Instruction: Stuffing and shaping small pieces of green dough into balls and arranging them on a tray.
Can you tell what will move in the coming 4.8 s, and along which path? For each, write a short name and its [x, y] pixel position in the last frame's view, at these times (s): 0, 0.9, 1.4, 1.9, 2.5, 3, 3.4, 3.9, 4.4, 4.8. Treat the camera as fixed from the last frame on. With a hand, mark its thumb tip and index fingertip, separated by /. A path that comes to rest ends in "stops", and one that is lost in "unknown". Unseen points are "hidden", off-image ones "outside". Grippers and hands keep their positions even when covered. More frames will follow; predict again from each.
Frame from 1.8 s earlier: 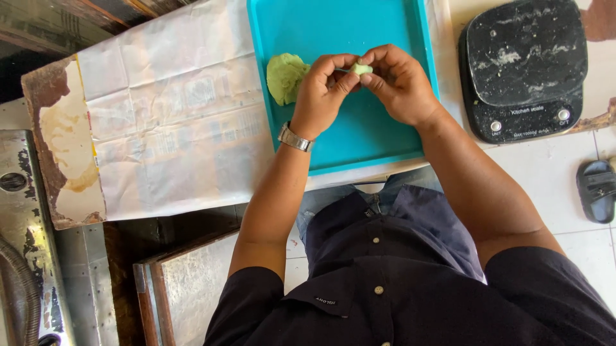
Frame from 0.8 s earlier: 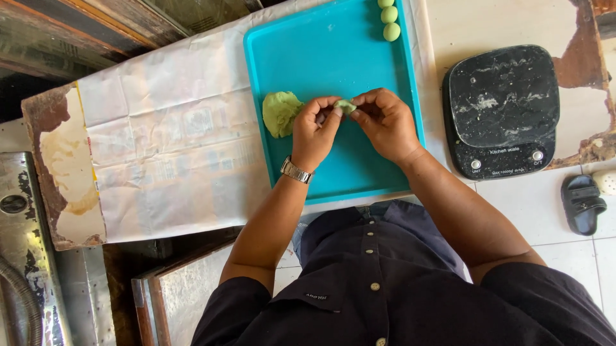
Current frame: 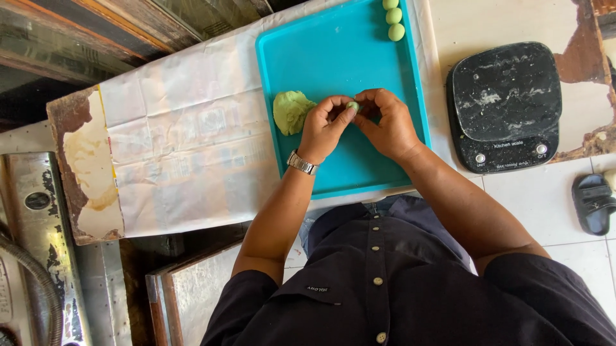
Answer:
left hand: [352, 107]/[354, 103] [338, 101]/[353, 107] [345, 106]/[352, 98] [351, 109]/[354, 95] [353, 109]/[353, 103] [356, 107]/[353, 98] [347, 104]/[350, 98] [340, 102]/[351, 110] [348, 107]/[353, 95] [345, 104]/[351, 97]
right hand: [354, 114]/[360, 99] [347, 124]/[352, 103] [352, 114]/[358, 100] [359, 110]/[363, 99] [367, 104]/[367, 101] [361, 110]/[363, 99] [355, 114]/[360, 102] [349, 120]/[351, 102] [355, 111]/[364, 103] [357, 110]/[362, 93]

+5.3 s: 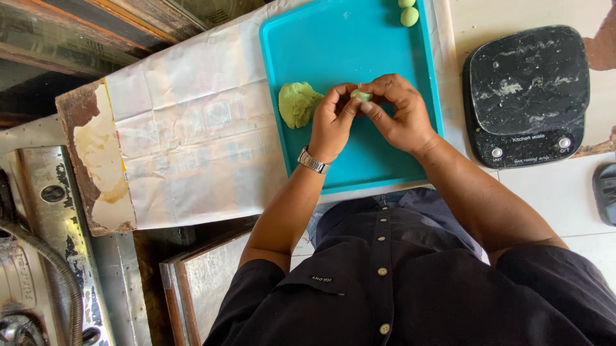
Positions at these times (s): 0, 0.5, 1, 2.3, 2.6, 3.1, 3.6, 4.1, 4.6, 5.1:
small piece of green dough: [361, 95] [362, 94] [366, 99] [363, 106] [366, 105] [363, 97] [372, 103] [361, 94] stops
left hand: [356, 96]/[359, 88] [358, 99]/[358, 79] [359, 103]/[363, 98] [354, 96]/[365, 104] [352, 99]/[368, 107] [353, 98]/[364, 90] [362, 101]/[367, 98] [352, 96]/[356, 88] [359, 102]/[359, 89] [353, 97]/[356, 85]
right hand: [363, 103]/[364, 88] [366, 102]/[372, 93] [370, 101]/[375, 100] [357, 115]/[361, 88] [361, 113]/[368, 96] [365, 103]/[370, 90] [371, 105]/[375, 100] [373, 97]/[372, 82] [359, 110]/[364, 91] [365, 104]/[370, 92]

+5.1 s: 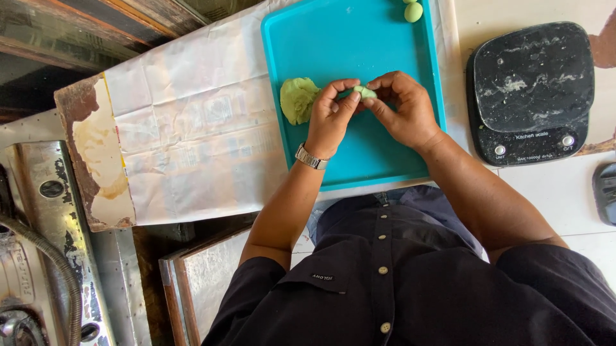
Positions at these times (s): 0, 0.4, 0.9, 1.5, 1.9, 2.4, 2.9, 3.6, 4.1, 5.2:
left hand: [355, 94]/[358, 81] [367, 99]/[364, 92] [363, 99]/[358, 86] [355, 92]/[361, 85] [362, 95]/[363, 80] [359, 96]/[365, 91] [361, 101]/[354, 81] [371, 102]/[371, 90] [352, 94]/[357, 80] [365, 101]/[364, 90]
right hand: [367, 100]/[373, 89] [380, 95]/[386, 83] [367, 100]/[377, 81] [365, 103]/[376, 86] [368, 101]/[372, 79] [375, 99]/[385, 81] [358, 112]/[363, 92] [379, 102]/[381, 90] [373, 95]/[372, 80] [372, 93]/[372, 90]

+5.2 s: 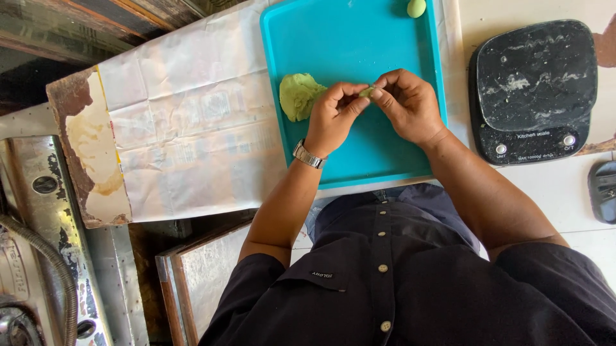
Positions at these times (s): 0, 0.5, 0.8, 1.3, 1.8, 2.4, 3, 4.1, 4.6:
left hand: [365, 98]/[365, 86] [356, 90]/[363, 84] [364, 96]/[365, 83] [362, 98]/[363, 91] [364, 100]/[352, 79] [359, 94]/[361, 86] [364, 99]/[366, 85] [359, 92]/[365, 81] [350, 87]/[358, 89]
right hand: [373, 90]/[373, 87] [374, 88]/[371, 86] [371, 90]/[371, 86] [367, 99]/[373, 87] [361, 102]/[363, 88] [367, 103]/[376, 101] [372, 98]/[376, 91] [361, 104]/[374, 85] [360, 108]/[366, 89]

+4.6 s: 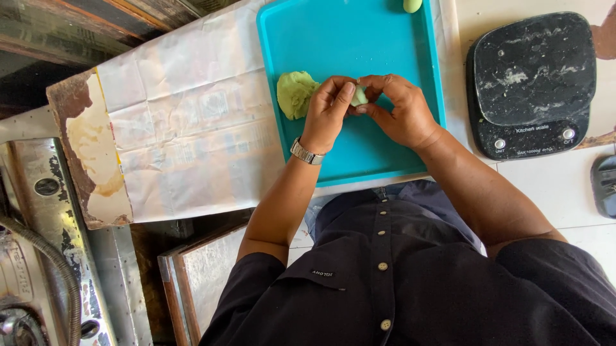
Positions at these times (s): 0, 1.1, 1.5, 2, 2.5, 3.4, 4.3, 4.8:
small piece of green dough: [359, 96] [367, 91] [359, 87] [364, 91] [363, 98] [370, 89] [367, 85] [363, 89]
left hand: [347, 85]/[356, 86] [363, 95]/[364, 82] [352, 88]/[356, 74] [364, 96]/[365, 82] [354, 87]/[364, 90] [355, 93]/[352, 67] [361, 95]/[363, 80] [366, 97]/[364, 80]
right hand: [358, 105]/[364, 86] [370, 94]/[374, 85] [371, 91]/[371, 89] [362, 103]/[371, 80] [358, 109]/[365, 81] [368, 96]/[374, 84] [371, 89]/[378, 77] [364, 100]/[368, 81]

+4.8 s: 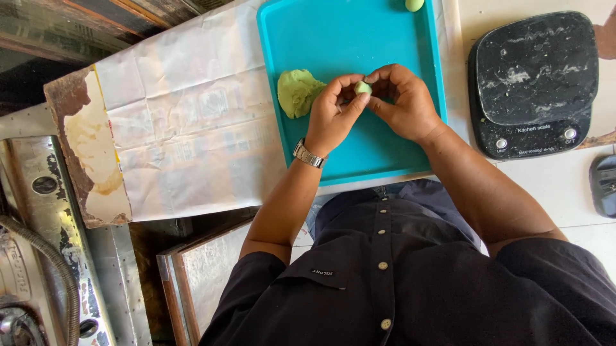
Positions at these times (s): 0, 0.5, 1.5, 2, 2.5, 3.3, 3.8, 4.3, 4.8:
left hand: [366, 96]/[364, 79] [351, 86]/[359, 82] [364, 96]/[365, 85] [353, 90]/[357, 71] [356, 89]/[356, 73] [352, 87]/[360, 79] [365, 96]/[368, 82] [360, 90]/[361, 79] [367, 97]/[362, 78]
right hand: [364, 99]/[368, 80] [361, 102]/[364, 77] [368, 97]/[372, 85] [369, 94]/[373, 77] [361, 107]/[364, 77] [360, 109]/[373, 66] [370, 97]/[373, 86] [370, 89]/[376, 79] [364, 99]/[371, 73]

